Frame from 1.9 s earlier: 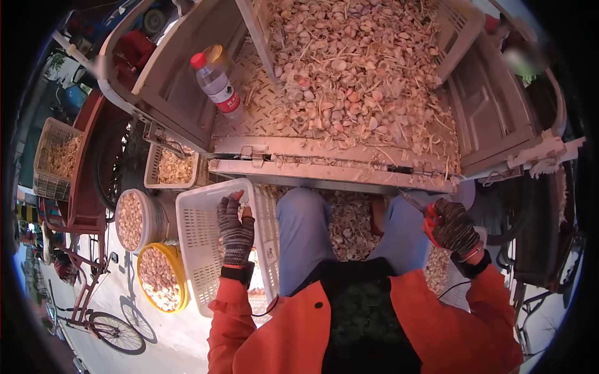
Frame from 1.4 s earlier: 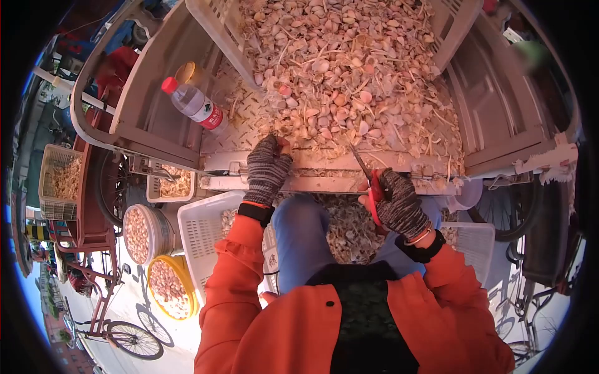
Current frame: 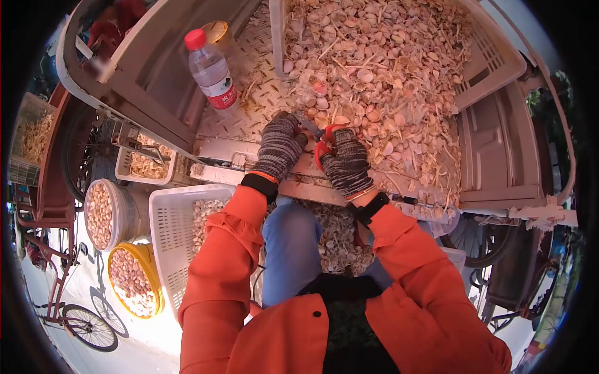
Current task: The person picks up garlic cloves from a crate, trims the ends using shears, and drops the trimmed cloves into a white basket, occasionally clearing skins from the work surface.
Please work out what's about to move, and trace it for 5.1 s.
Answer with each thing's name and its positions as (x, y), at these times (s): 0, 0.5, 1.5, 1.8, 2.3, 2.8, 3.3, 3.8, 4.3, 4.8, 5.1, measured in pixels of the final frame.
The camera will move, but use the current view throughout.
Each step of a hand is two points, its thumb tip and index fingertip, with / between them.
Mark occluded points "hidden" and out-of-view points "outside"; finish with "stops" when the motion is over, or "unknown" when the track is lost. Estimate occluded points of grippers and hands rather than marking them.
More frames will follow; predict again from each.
red-handled shears: (320, 136) (347, 117) (374, 211) (370, 236) (384, 236) (385, 244) (381, 250) (381, 274) (388, 236) (391, 222) (396, 232)
garlic clove: hidden (296, 134) (311, 223) hidden hidden hidden hidden hidden hidden hidden hidden
garlic clove: hidden hidden (365, 227) (367, 248) hidden hidden hidden hidden hidden hidden hidden
garlic clove: hidden hidden hidden hidden hidden hidden hidden hidden hidden (344, 177) (367, 215)
left hand: (303, 131)/(299, 122) (299, 143)/(295, 135) (310, 208)/(319, 209) (264, 214)/(276, 210) (338, 247)/(338, 242) (341, 236)/(339, 230) (363, 241)/(357, 240) (222, 274)/(206, 265) (288, 127)/(285, 108) (330, 185)/(345, 177) (361, 216)/(366, 210)
right hand: (324, 148)/(328, 132) (345, 132)/(351, 124) (370, 220)/(366, 219) (373, 240)/(376, 226) (386, 241)/(390, 235) (386, 245)/(393, 244) (385, 253)/(389, 245) (383, 278)/(386, 269) (392, 244)/(393, 230) (386, 240)/(401, 219) (396, 243)/(409, 230)

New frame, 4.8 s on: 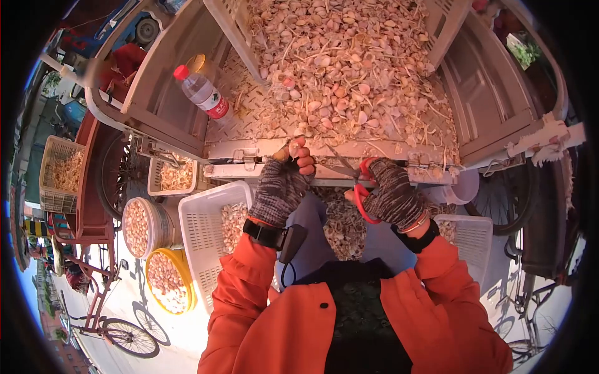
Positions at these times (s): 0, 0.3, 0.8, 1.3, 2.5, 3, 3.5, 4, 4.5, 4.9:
red-handled shears: (357, 175) (360, 182) (367, 185) (323, 117) (354, 180) (339, 121) (302, 105) (345, 160) (359, 211) (296, 118)
garlic clove: (299, 141) (325, 170) (300, 162) hidden hidden hidden hidden hidden hidden hidden
garlic clove: hidden hidden hidden hidden hidden hidden hidden (315, 149) (318, 189) hidden
left hand: (287, 150)/(300, 141) (316, 170)/(325, 166) (286, 155)/(294, 149) (298, 134)/(291, 127) (254, 203)/(247, 187) (290, 130)/(289, 126) (296, 130)/(296, 119) (310, 150)/(317, 139) (318, 191)/(322, 183) (284, 154)/(289, 149)
right hand: (355, 193)/(367, 171) (365, 194)/(373, 178) (358, 198)/(362, 198) (326, 133)/(331, 116) (357, 191)/(358, 180) (346, 136)/(345, 115) (311, 120)/(310, 101) (351, 175)/(358, 156) (355, 223)/(350, 222) (312, 120)/(303, 108)

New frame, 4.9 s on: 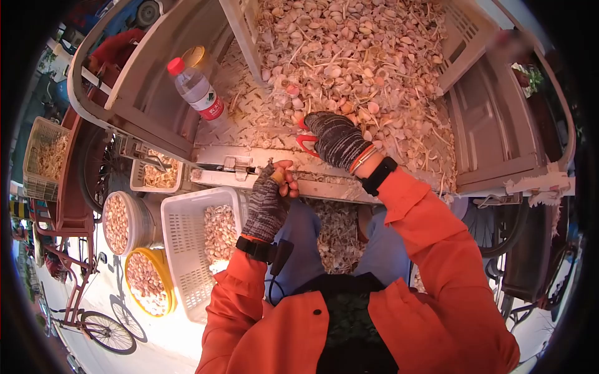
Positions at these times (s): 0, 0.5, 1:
red-handled shears: (298, 132) (321, 138) (335, 182)
garlic clove: hidden (316, 149) (328, 208)
left hand: (283, 172)/(288, 165) (300, 164)/(305, 154) (317, 211)/(321, 200)
right hand: (316, 136)/(307, 121) (312, 161)/(324, 142) (340, 197)/(339, 177)

